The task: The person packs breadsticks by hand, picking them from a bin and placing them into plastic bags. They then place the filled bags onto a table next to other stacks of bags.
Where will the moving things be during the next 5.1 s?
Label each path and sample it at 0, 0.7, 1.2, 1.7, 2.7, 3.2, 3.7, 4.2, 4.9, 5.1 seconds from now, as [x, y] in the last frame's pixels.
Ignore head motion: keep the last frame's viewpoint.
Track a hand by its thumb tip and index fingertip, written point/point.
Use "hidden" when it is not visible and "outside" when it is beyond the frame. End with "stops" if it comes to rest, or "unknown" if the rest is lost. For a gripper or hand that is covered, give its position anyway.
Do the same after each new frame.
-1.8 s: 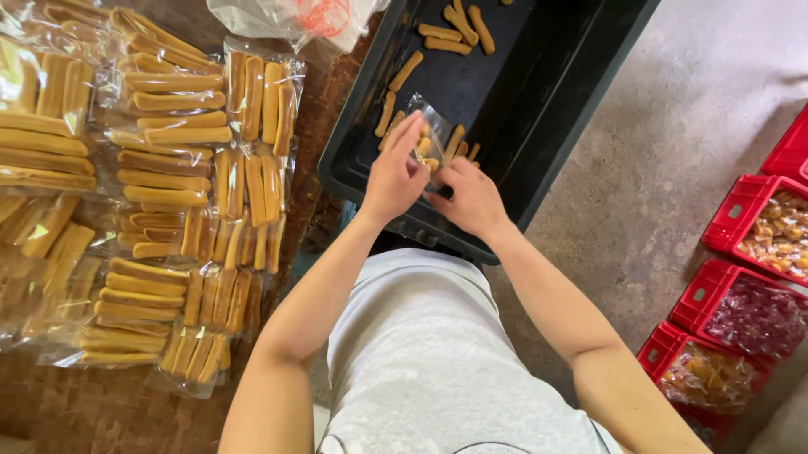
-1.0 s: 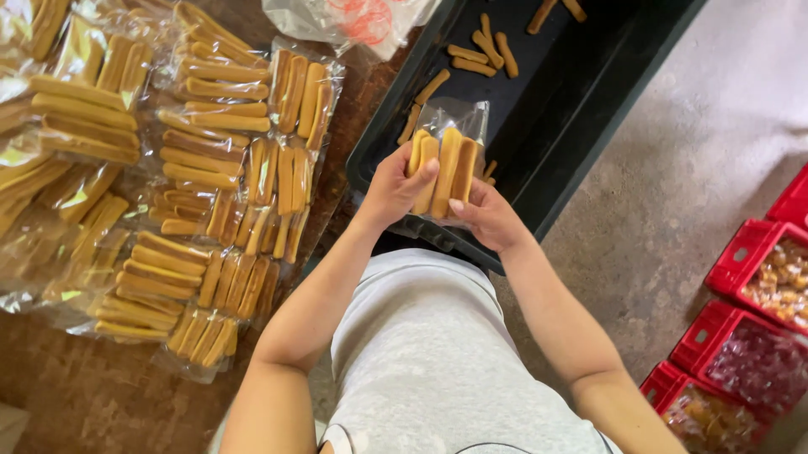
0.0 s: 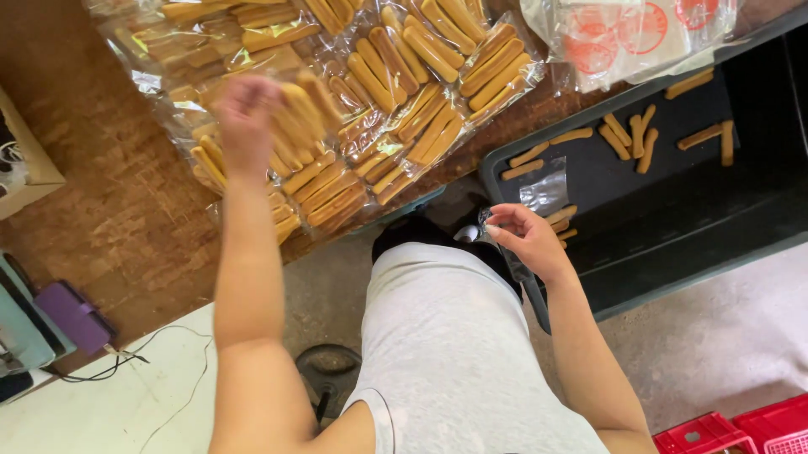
clear bag of breadsticks: [300, 116] [319, 70] [318, 15] hidden hidden hidden hidden hidden hidden hidden
clear plastic bag: [544, 189] [544, 189] [544, 189] [544, 189] [544, 189] [566, 221] [633, 243] [582, 232] [547, 210] [534, 205]
bunch of breadsticks: [562, 222] [562, 222] [562, 222] [562, 222] [562, 222] [562, 222] [562, 222] [562, 222] [562, 222] [540, 247]
left hand: [273, 83]/[269, 87] [282, 28]/[281, 34] outside unknown
right hand: [490, 231]/[490, 212] [487, 232]/[489, 216] [494, 232]/[498, 218] [499, 232]/[503, 218] [535, 280]/[544, 271] [560, 318]/[578, 310] [638, 262]/[619, 245] [622, 269]/[644, 270] [543, 242]/[551, 244] [526, 248]/[521, 258]

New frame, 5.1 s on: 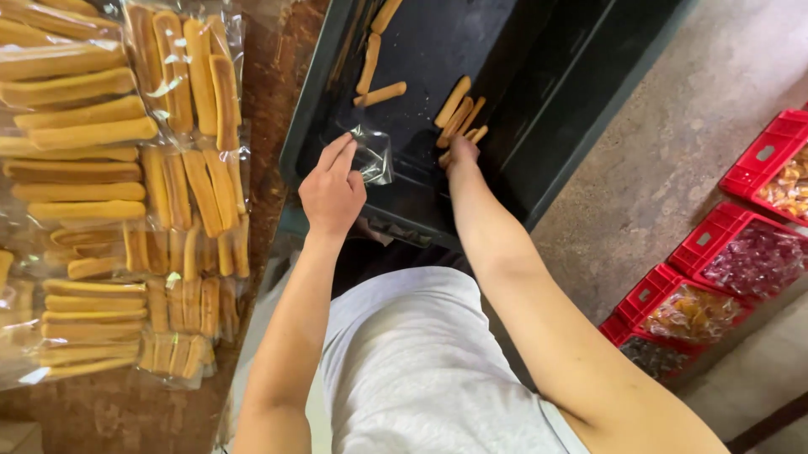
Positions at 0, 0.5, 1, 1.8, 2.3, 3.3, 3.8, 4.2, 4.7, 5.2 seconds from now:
clear plastic bag: [371, 155] [365, 145] [363, 153] [451, 133] [443, 173] [453, 167] [406, 186] [396, 214] [368, 238] [324, 266]
bunch of breadsticks: [461, 121] [456, 110] [466, 105] [443, 202] [438, 185] [435, 200] [405, 217] [394, 240] [363, 259] [309, 289]
left hand: [345, 167]/[352, 140] [343, 160]/[347, 134] [340, 164]/[344, 139] [415, 171]/[440, 135] [417, 198]/[446, 150] [433, 227]/[426, 179] [411, 239]/[399, 182] [380, 245]/[387, 216] [345, 257]/[354, 237] [277, 285]/[277, 274]
right hand: [451, 129]/[459, 136] [446, 129]/[465, 141] [447, 112]/[482, 115] [427, 215]/[425, 157] [457, 183]/[432, 189] [466, 256]/[432, 191] [434, 240]/[423, 200] [422, 236]/[413, 213] [385, 258]/[378, 239] [339, 256]/[332, 247]

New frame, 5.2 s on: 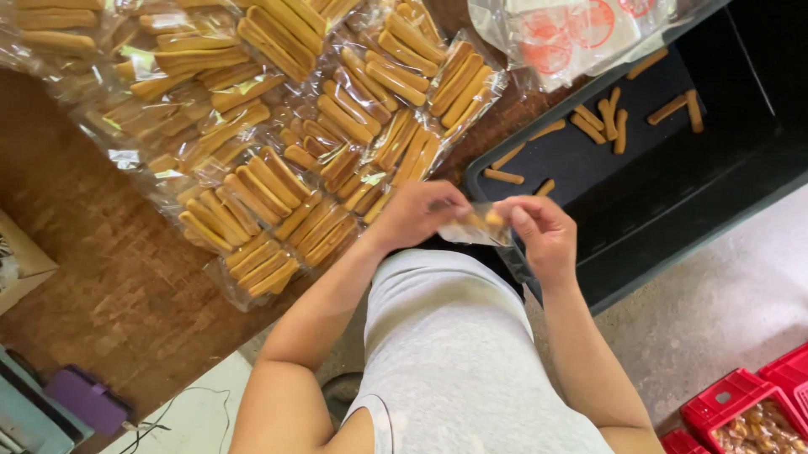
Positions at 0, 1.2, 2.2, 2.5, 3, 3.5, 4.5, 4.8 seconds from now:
clear plastic bag: hidden hidden [529, 208] [595, 186] [595, 186] [594, 188] [580, 182] [555, 170]
white plastic pack of bags with red logos: [568, 33] [564, 36] [509, 45] stops
left hand: [459, 208]/[462, 202] [541, 97]/[545, 72] [573, 220]/[587, 193] [536, 214]/[533, 183] [515, 181]/[514, 168] [528, 172]/[527, 163] [548, 172]/[547, 162] [554, 163]/[553, 144]
right hand: [516, 210]/[510, 205] [554, 239]/[547, 235] [622, 225]/[608, 225] [551, 224]/[552, 216] [563, 204]/[576, 211] [586, 179]/[575, 185] [568, 182]/[577, 187] [551, 179]/[544, 186]

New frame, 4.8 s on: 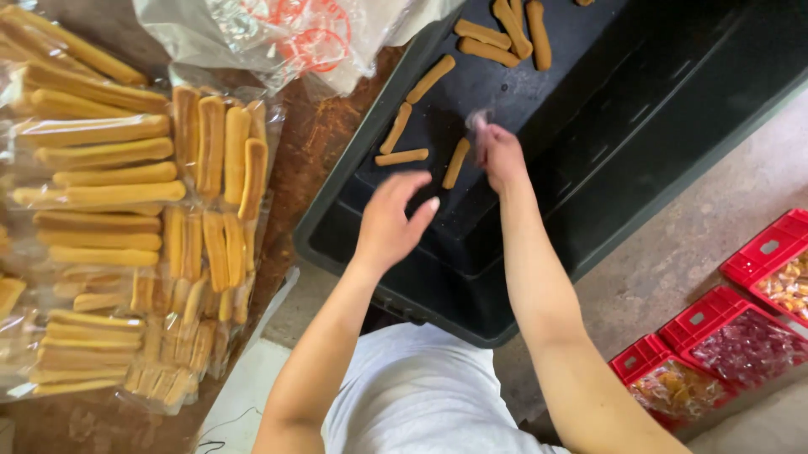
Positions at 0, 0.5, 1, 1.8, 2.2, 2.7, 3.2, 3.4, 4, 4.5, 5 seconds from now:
clear plastic bag: [478, 124] [440, 258] [466, 324] [421, 293] [348, 275] [343, 259] [343, 262] [343, 261] [469, 283] [502, 283] [479, 330]
bunch of breadsticks: [412, 136] [412, 136] [412, 136] [412, 136] [412, 136] [411, 163] [448, 96] [438, 93] [464, 284] [496, 290] [480, 317]
left hand: [435, 205]/[425, 176] [428, 254]/[412, 252] [370, 295]/[428, 291] [396, 297]/[388, 300] [317, 271]/[323, 253] [311, 260]/[316, 242] [310, 263]/[316, 245] [310, 260]/[316, 244] [441, 293]/[465, 267] [467, 333]/[516, 328] [472, 333]/[480, 289]
right hand: [480, 129]/[476, 140] [449, 270]/[448, 255] [519, 295]/[514, 304] [453, 278]/[471, 286] [402, 225]/[400, 166] [417, 168]/[428, 160] [436, 95]/[438, 94] [422, 89]/[420, 88] [450, 306]/[462, 276] [481, 314]/[506, 277] [477, 358]/[498, 368]

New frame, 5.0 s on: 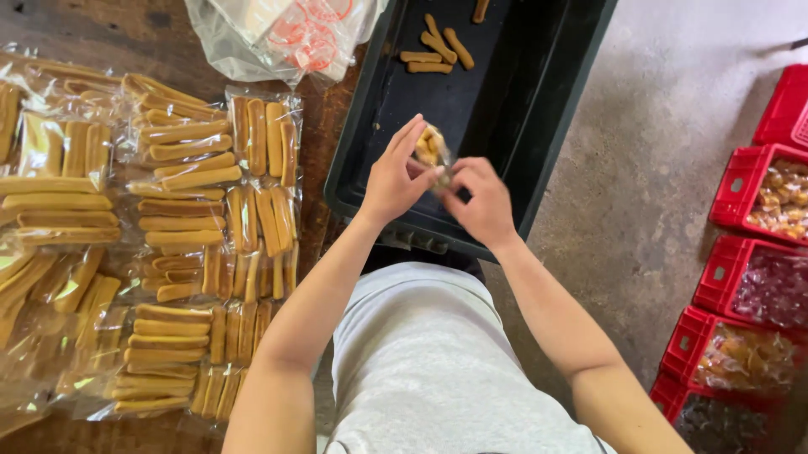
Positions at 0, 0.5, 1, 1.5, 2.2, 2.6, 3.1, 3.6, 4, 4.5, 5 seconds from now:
clear plastic bag: [432, 155] [435, 171] [381, 205] [284, 229] outside hidden hidden hidden hidden hidden hidden
bunch of breadsticks: [431, 149] [429, 180] [373, 214] [279, 233] outside hidden hidden hidden hidden hidden hidden
clear plastic bag: hidden hidden hidden hidden hidden hidden hidden hidden [266, 3] outside [435, 139]
white plastic pack of bags with red logos: [280, 35] [280, 35] [280, 35] [280, 35] [280, 35] [280, 35] [289, 9] [294, 21] [292, 26] [286, 7] [284, 33]
left hand: [434, 173]/[423, 125] [432, 198]/[423, 177] [358, 197]/[359, 190] [259, 237]/[260, 232] outside [251, 99]/[239, 83] [285, 43]/[279, 43] [278, 29]/[268, 10] [273, 25]/[252, 25] [292, 37]/[285, 42] [393, 169]/[379, 134]
right hand: [443, 190]/[456, 182] [455, 185]/[429, 166] [390, 231]/[390, 225] [356, 240]/[344, 216] [391, 225]/[388, 209] [410, 213]/[410, 200] [478, 169]/[473, 162] [490, 157]/[482, 156] [499, 162]/[491, 163] [454, 182]/[454, 166] [454, 143]/[448, 146]

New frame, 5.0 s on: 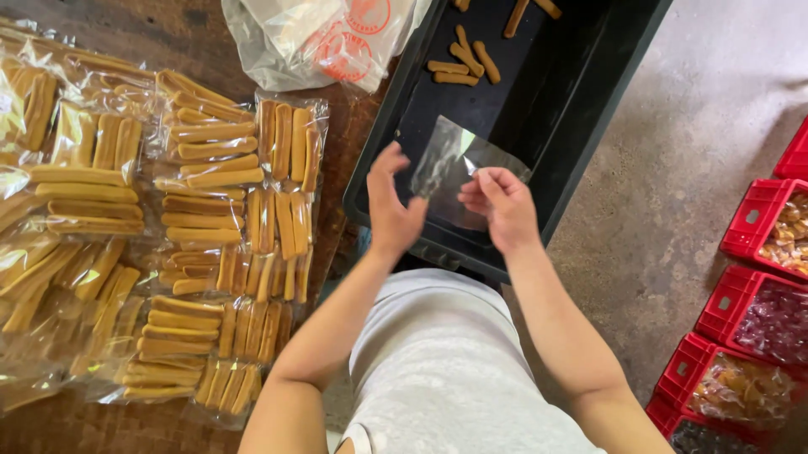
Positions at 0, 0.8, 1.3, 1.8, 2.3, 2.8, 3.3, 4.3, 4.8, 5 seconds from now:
clear plastic bag: [465, 170] [480, 215] [452, 192] [410, 185] [377, 173] [377, 173] [413, 159] [475, 198] [434, 178] [412, 195]
bunch of breadsticks: [457, 66] [457, 66] [457, 66] [457, 66] [442, 77] [450, 77] [435, 147] [469, 209] [422, 201] [400, 212]
left hand: [421, 198]/[411, 164] [419, 204]/[445, 212] [453, 215]/[439, 214] [392, 197]/[402, 182] [359, 181]/[362, 164] [361, 181]/[364, 164] [406, 166]/[406, 141] [458, 198]/[448, 148] [408, 186]/[410, 182] [382, 201]/[385, 187]
right hand: [484, 177]/[476, 179] [508, 205]/[501, 211] [457, 208]/[465, 207] [428, 186]/[433, 173] [428, 100]/[430, 90] [455, 90]/[461, 77] [436, 167]/[442, 151] [493, 186]/[510, 193] [430, 217]/[421, 198] [419, 226]/[412, 219]

